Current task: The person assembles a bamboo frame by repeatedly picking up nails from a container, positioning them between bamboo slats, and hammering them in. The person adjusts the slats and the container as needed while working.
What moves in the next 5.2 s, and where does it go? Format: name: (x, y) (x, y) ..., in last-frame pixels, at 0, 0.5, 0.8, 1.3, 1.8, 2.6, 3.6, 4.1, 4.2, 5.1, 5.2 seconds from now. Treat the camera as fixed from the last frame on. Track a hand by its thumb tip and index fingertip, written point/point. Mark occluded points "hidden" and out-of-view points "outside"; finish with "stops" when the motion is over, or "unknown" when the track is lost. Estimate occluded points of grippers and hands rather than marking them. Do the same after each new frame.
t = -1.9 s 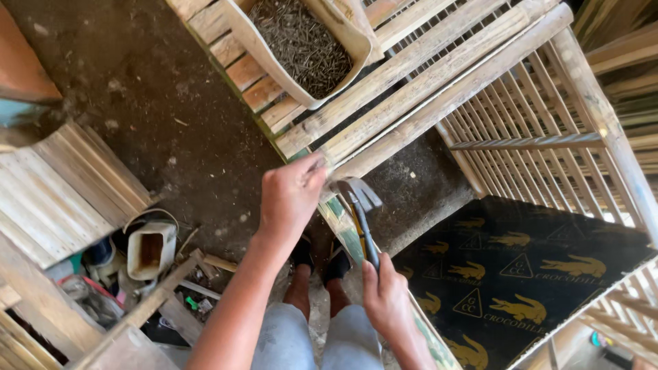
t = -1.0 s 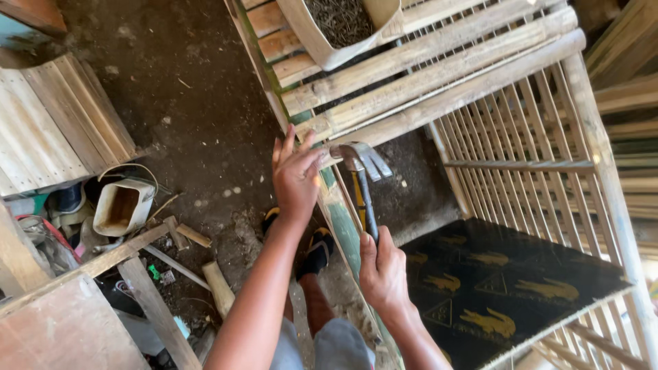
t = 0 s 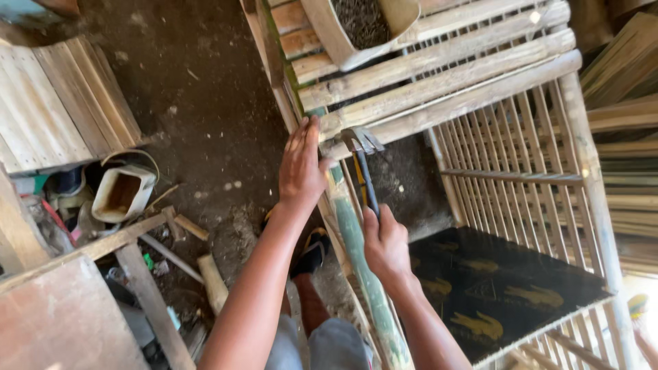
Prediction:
claw hammer with yellow and black handle: (362, 168) (363, 177) (444, 140) (438, 35) (507, 110) (553, 161) (576, 80) (579, 86) (589, 101) (578, 113) (603, 105)
white plastic container of nails: (362, 23) (362, 23) (362, 23) (334, 12) outside (356, 18) stops
bamboo slat: hidden hidden outside outside outside (456, 133) (456, 130) (448, 131) (450, 128) (440, 132) (438, 132)
left hand: (330, 158)/(311, 113) (331, 161)/(314, 114) (342, 122)/(332, 86) (339, 48)/(338, 57) (365, 31)/(360, 24) (375, 150)/(376, 141) (400, 160)/(403, 158) (549, 78)/(548, 74) (545, 79)/(547, 75) (529, 96)/(548, 74) (521, 93)/(545, 74)
right hand: (369, 220)/(372, 223) (370, 217)/(375, 226) (405, 158)/(406, 163) (409, 45)/(409, 48) (463, 118)/(462, 111) (525, 154)/(528, 150) (551, 86)/(552, 84) (562, 92)/(576, 89) (573, 109)/(588, 100) (563, 141)/(555, 152) (572, 143)/(561, 153)

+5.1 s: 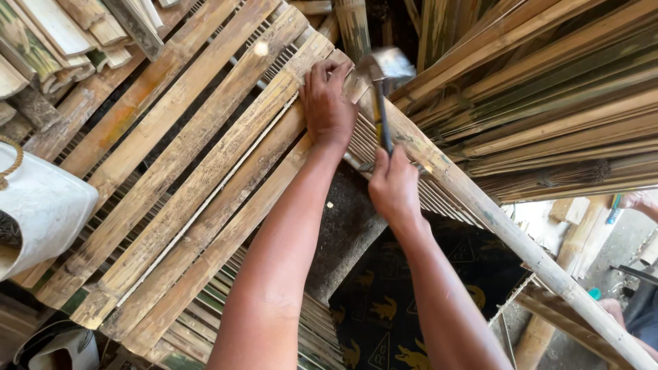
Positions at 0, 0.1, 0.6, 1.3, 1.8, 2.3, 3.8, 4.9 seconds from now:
claw hammer with yellow and black handle: (381, 113) (404, 90) (353, 146) (137, 251) (162, 312) (205, 326) (227, 338) (248, 312)
left hand: (348, 96)/(349, 67) (338, 97)/(347, 68) (286, 124)/(291, 103) (28, 171)/(50, 174) (78, 161)/(81, 157) (48, 252)/(46, 256) (192, 320)/(169, 310) (157, 320)/(119, 306)
right hand: (382, 153)/(386, 163) (395, 147)/(396, 158) (357, 204)/(350, 218) (154, 313)/(166, 316) outside outside outside (233, 357)/(240, 361)

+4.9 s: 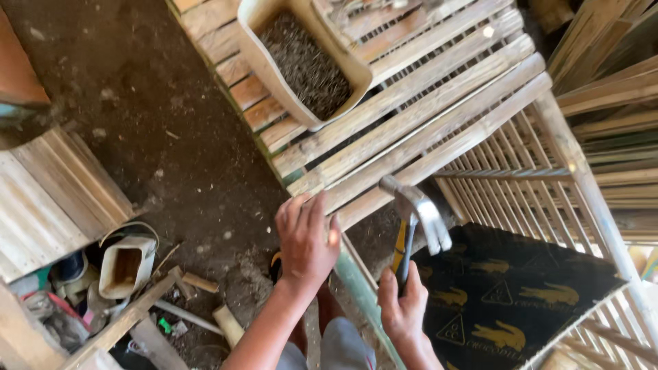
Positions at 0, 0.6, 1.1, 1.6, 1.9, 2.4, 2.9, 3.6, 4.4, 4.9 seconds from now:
claw hammer with yellow and black handle: (408, 234) (394, 115) (437, 119) (525, 154) (596, 156) (569, 86) (571, 80) (456, 147) (517, 179) (558, 151)
white plastic container of nails: (303, 60) (303, 60) (303, 60) (303, 60) (303, 60) (303, 60) (303, 60) (354, 113) (348, 111) (348, 111)
pale bamboo slat: hidden hidden outside (368, 55) (370, 61) (436, 178) (444, 175) (470, 164) stops
left hand: (335, 216)/(322, 191) outside outside (414, 121)/(430, 69) (398, 86)/(415, 67) (348, 252)/(339, 229) (346, 263)/(325, 237) (387, 158)/(379, 167) (488, 170)/(477, 175) (535, 97)/(539, 90)
right hand: (388, 267)/(386, 275) (386, 158)/(385, 176) (411, 155)/(400, 158) (475, 170)/(470, 177) (550, 167)/(555, 170) (534, 105)/(536, 101) (536, 104)/(543, 107) (429, 196)/(429, 179) (500, 220)/(494, 210) (541, 186)/(537, 195)

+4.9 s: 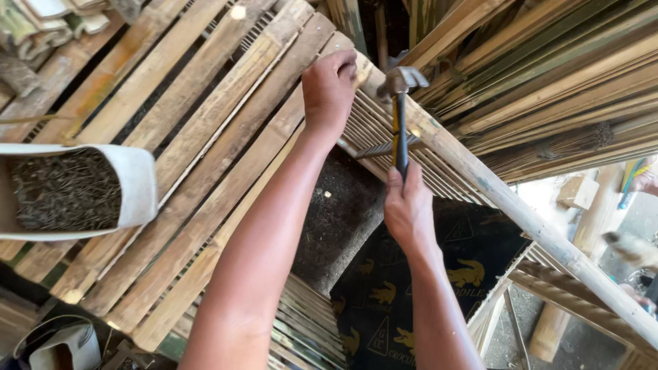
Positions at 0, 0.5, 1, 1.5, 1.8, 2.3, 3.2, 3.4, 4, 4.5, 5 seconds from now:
claw hammer with yellow and black handle: (399, 118) (426, 82) (403, 111) (403, 115) (402, 112) (431, 55) (302, 224) (240, 243) (217, 321) (232, 323) (225, 326)
pale bamboo slat: (247, 200) (253, 200) (252, 203) (256, 198) (257, 198) (261, 201) (268, 189) stops
left hand: (354, 61)/(356, 50) (362, 63)/(359, 61) (344, 115)/(325, 88) (337, 130)/(324, 97) (337, 133)/(325, 101) (339, 132)/(331, 102) (65, 181)/(67, 172) (117, 174)/(113, 165) (116, 287)/(105, 294) (171, 311)/(170, 308) (180, 298)/(185, 303)
right hand: (391, 167)/(397, 175) (408, 141)/(401, 153) (399, 156)/(399, 170) (397, 158)/(396, 171) (399, 154)/(398, 173) (413, 122)/(412, 130) (302, 279)/(298, 293) (239, 300)/(241, 310) outside (246, 368)/(259, 369) outside

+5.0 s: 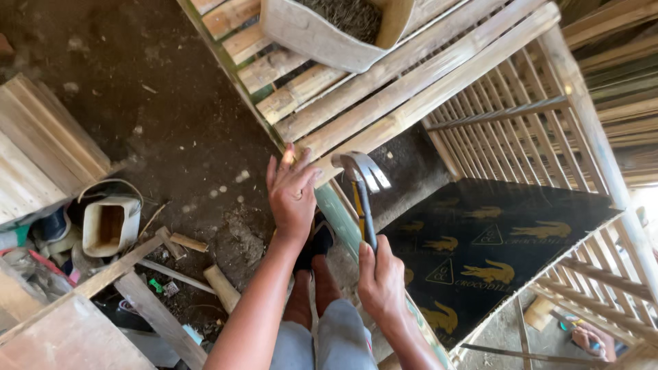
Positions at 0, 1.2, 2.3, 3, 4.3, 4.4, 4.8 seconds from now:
claw hammer with yellow and black handle: (362, 198) (349, 203) (320, 122) (320, 122) (320, 122) (320, 122) (347, 120)
brown bamboo slat: hidden hidden outside outside (443, 126) (457, 115) (464, 111)
left hand: (316, 168)/(320, 173) (333, 187)/(307, 158) outside outside (385, 185)/(368, 150) (388, 184)/(374, 155) (355, 25)/(351, 19)
right hand: (363, 245)/(366, 250) (369, 246)/(370, 240) (360, 41)/(364, 37) outside (492, 53)/(509, 34) (395, 114)/(400, 96) (364, 137)/(375, 123)

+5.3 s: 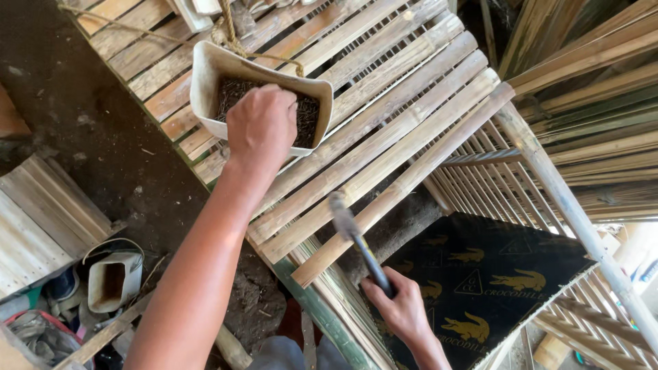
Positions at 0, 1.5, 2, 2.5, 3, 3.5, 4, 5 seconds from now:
claw hammer with yellow and black handle: (362, 247) (521, 83) (521, 76) (572, 117) (526, 128) (582, 137) (635, 155) (380, 171)
brown bamboo slat: (406, 183) (385, 182) (374, 186) (377, 186) (375, 186) (374, 187) (376, 186) (408, 181)
left hand: (287, 103)/(288, 112) (352, 231)/(346, 227) (479, 96)/(482, 91) (484, 100)/(488, 95) (482, 106)/(484, 97) (471, 105)/(481, 89) (465, 109)/(479, 88) (266, 119)/(260, 108)
right hand: (366, 283)/(376, 291) (491, 99)/(493, 96) (487, 99)/(489, 98) (540, 155)/(521, 153) (508, 170)/(511, 181) (543, 186)/(531, 190) (554, 168)/(541, 171) (369, 223)/(366, 240)

